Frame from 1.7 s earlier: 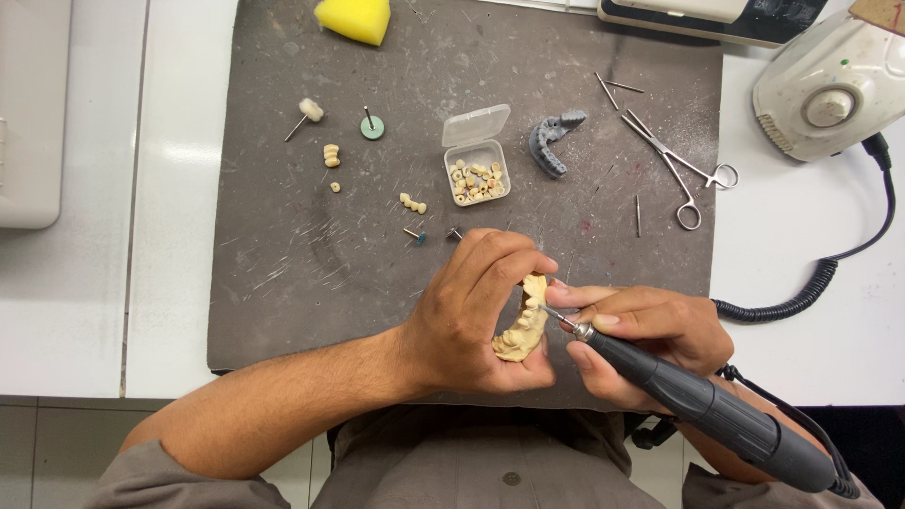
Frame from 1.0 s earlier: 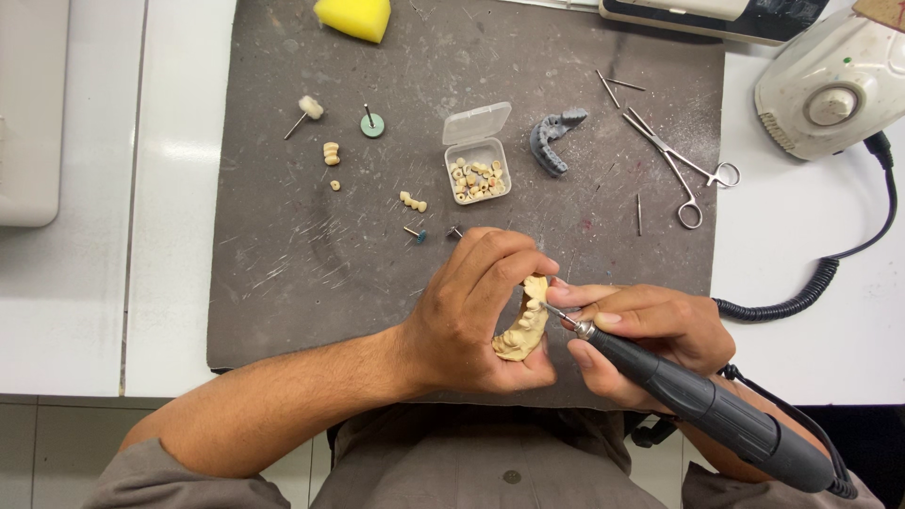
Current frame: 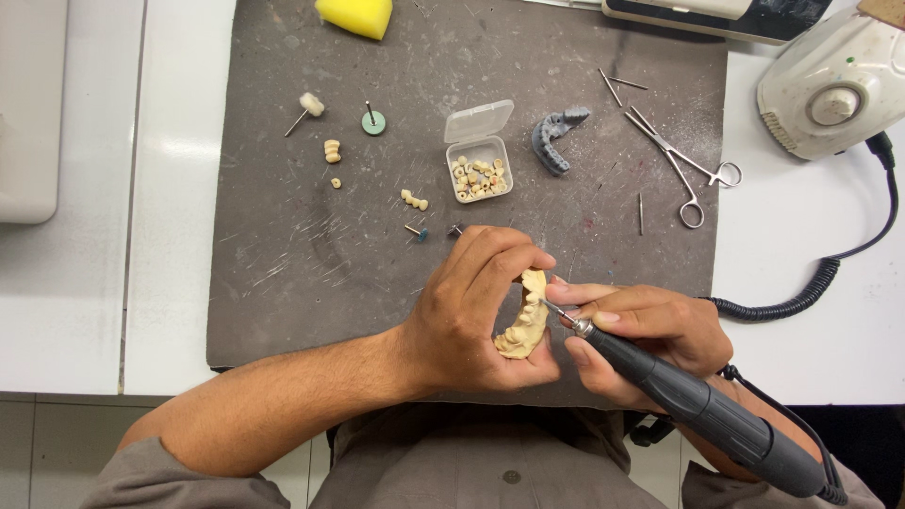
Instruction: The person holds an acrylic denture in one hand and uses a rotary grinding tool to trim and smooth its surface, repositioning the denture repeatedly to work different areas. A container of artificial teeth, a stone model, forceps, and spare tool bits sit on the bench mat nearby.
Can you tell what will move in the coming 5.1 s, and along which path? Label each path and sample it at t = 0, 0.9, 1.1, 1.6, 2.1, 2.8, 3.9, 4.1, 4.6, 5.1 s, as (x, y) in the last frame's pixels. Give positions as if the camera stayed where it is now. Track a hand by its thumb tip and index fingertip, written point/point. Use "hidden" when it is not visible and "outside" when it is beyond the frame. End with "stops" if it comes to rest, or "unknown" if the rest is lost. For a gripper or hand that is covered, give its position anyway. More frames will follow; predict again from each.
cream-yellow dental arch model: (529, 320) (528, 320) (528, 320) (529, 320) (529, 319) (528, 318) (529, 319) (529, 319) (524, 365) (532, 370)
dark gray rotary grinding handpiece: (697, 402) (696, 404) (697, 402) (695, 402) (696, 403) (695, 402) (695, 403) (695, 403) (725, 411) (720, 413)
left hand: (543, 336)/(543, 263) (545, 332)/(544, 262) (544, 333)/(543, 263) (547, 333)/(543, 264) (546, 331)/(542, 262) (546, 330)/(542, 261) (544, 331)/(543, 263) (546, 331)/(541, 262) (550, 376)/(545, 307) (555, 373)/(550, 310)
right hand: (572, 339)/(606, 308) (572, 340)/(605, 310) (572, 339)/(609, 309) (571, 339)/(605, 308) (572, 340)/(606, 310) (570, 338)/(604, 307) (569, 339)/(605, 310) (570, 339)/(606, 310) (639, 332)/(686, 308) (630, 361)/(671, 326)

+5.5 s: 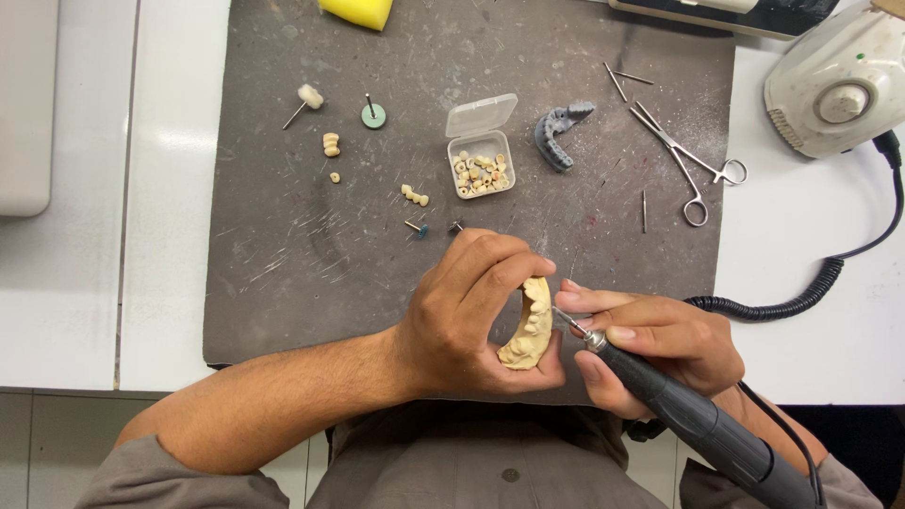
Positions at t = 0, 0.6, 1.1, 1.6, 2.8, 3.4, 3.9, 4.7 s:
cream-yellow dental arch model: (533, 327) (532, 324) (530, 324) (530, 322) (528, 321) (529, 321) (517, 277) (531, 301)
dark gray rotary grinding handpiece: (696, 417) (692, 413) (687, 415) (687, 413) (687, 410) (687, 411) (692, 383) (730, 351)
left hand: (557, 329)/(542, 266) (560, 331)/(542, 265) (563, 331)/(542, 264) (559, 332)/(540, 263) (558, 329)/(540, 263) (562, 332)/(539, 261) (554, 312)/(524, 223) (551, 323)/(541, 261)
right hand: (582, 350)/(620, 323) (577, 342)/(612, 317) (575, 344)/(610, 319) (576, 343)/(611, 318) (573, 342)/(607, 317) (572, 343)/(606, 315) (587, 316)/(620, 292) (625, 299)/(652, 270)

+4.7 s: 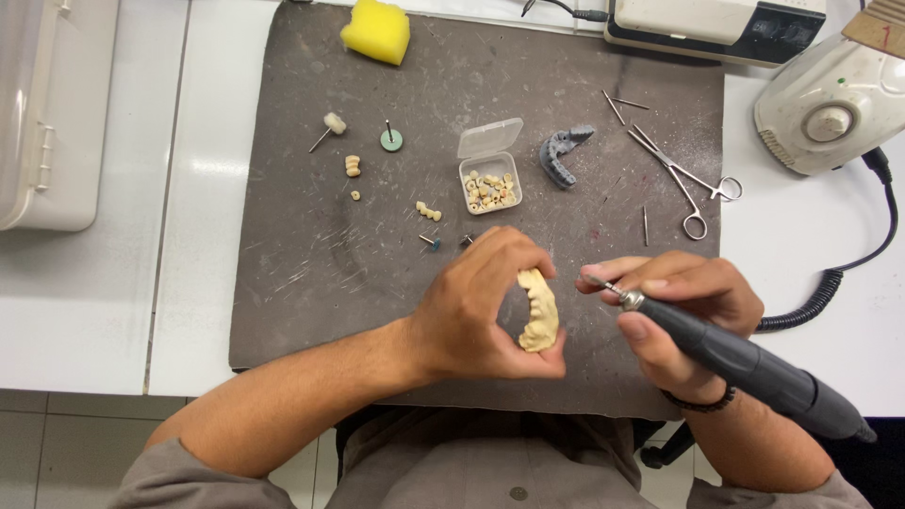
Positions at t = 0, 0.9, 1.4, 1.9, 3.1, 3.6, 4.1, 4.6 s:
dark gray rotary grinding handpiece: (735, 358) (691, 389) (692, 385) (692, 383) (692, 391) stops
right hand: (631, 309)/(656, 281) (573, 323)/(598, 296) (574, 324)/(598, 296) (576, 322)/(597, 297) (574, 326)/(599, 299) stops

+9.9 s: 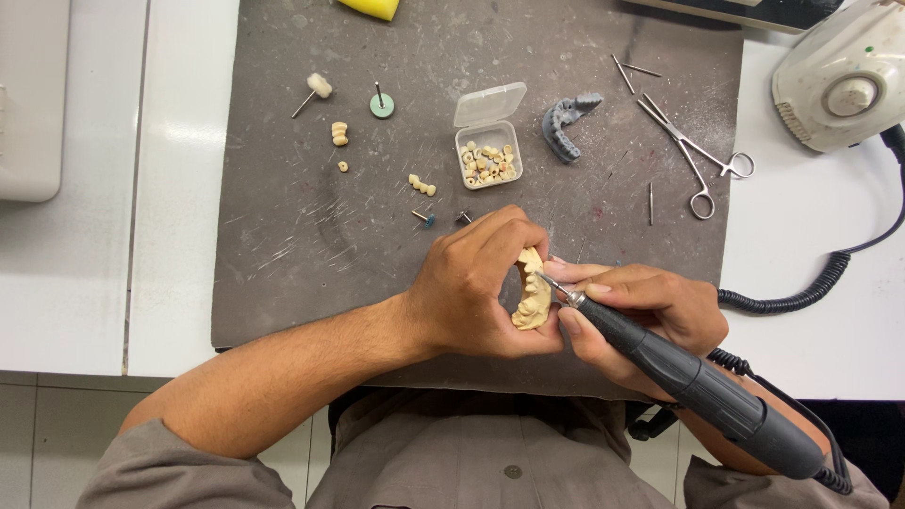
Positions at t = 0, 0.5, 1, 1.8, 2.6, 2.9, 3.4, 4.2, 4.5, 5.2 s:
cream-yellow dental arch model: (534, 291) (534, 292) (535, 292) (534, 369) (538, 340) stops
dark gray rotary grinding handpiece: (693, 382) (692, 383) (694, 384) (722, 412) (702, 419) stops
left hand: (562, 313)/(537, 252) (563, 312)/(536, 254) (562, 313)/(538, 253) (554, 368)/(550, 326) (552, 361)/(550, 294) stops
right hand: (570, 313)/(596, 287) (570, 314)/(597, 286) (572, 316)/(598, 288) (631, 361)/(672, 323) (580, 356)/(616, 327) stops

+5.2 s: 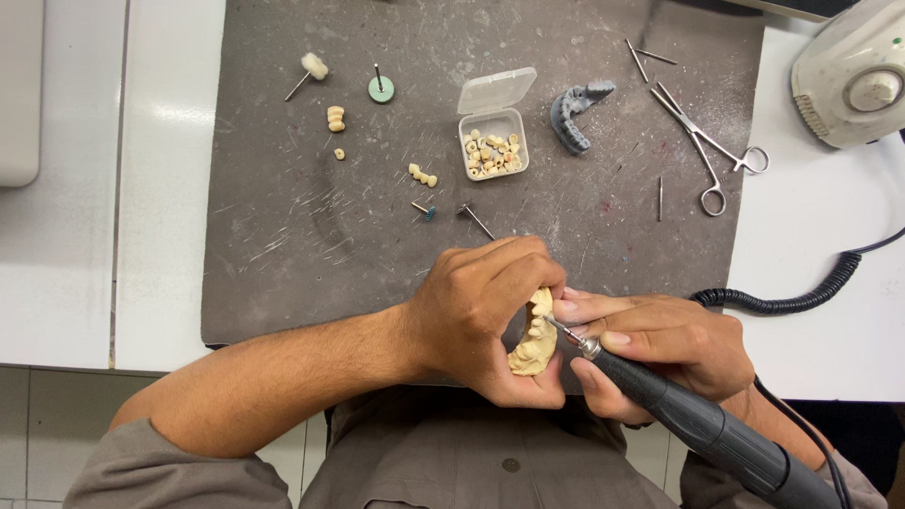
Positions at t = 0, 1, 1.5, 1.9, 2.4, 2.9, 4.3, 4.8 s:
cream-yellow dental arch model: (539, 334) (538, 334) (538, 334) (538, 333) (537, 333) (535, 342) (576, 244) (571, 217)
dark gray rotary grinding handpiece: (700, 424) (698, 423) (699, 423) (699, 423) (699, 421) (714, 426) (735, 266) (733, 250)
left hand: (555, 354)/(549, 291) (555, 355)/(549, 293) (555, 356)/(548, 289) (556, 355)/(549, 289) (551, 350)/(546, 288) (552, 359)/(545, 302) (540, 326)/(594, 261) unknown
right hand: (577, 356)/(617, 328) (577, 354)/(616, 329) (576, 355)/(615, 327) (576, 353)/(616, 329) (577, 351)/(615, 325) (600, 361)/(640, 326) (607, 231)/(625, 181) (607, 209)/(625, 169)

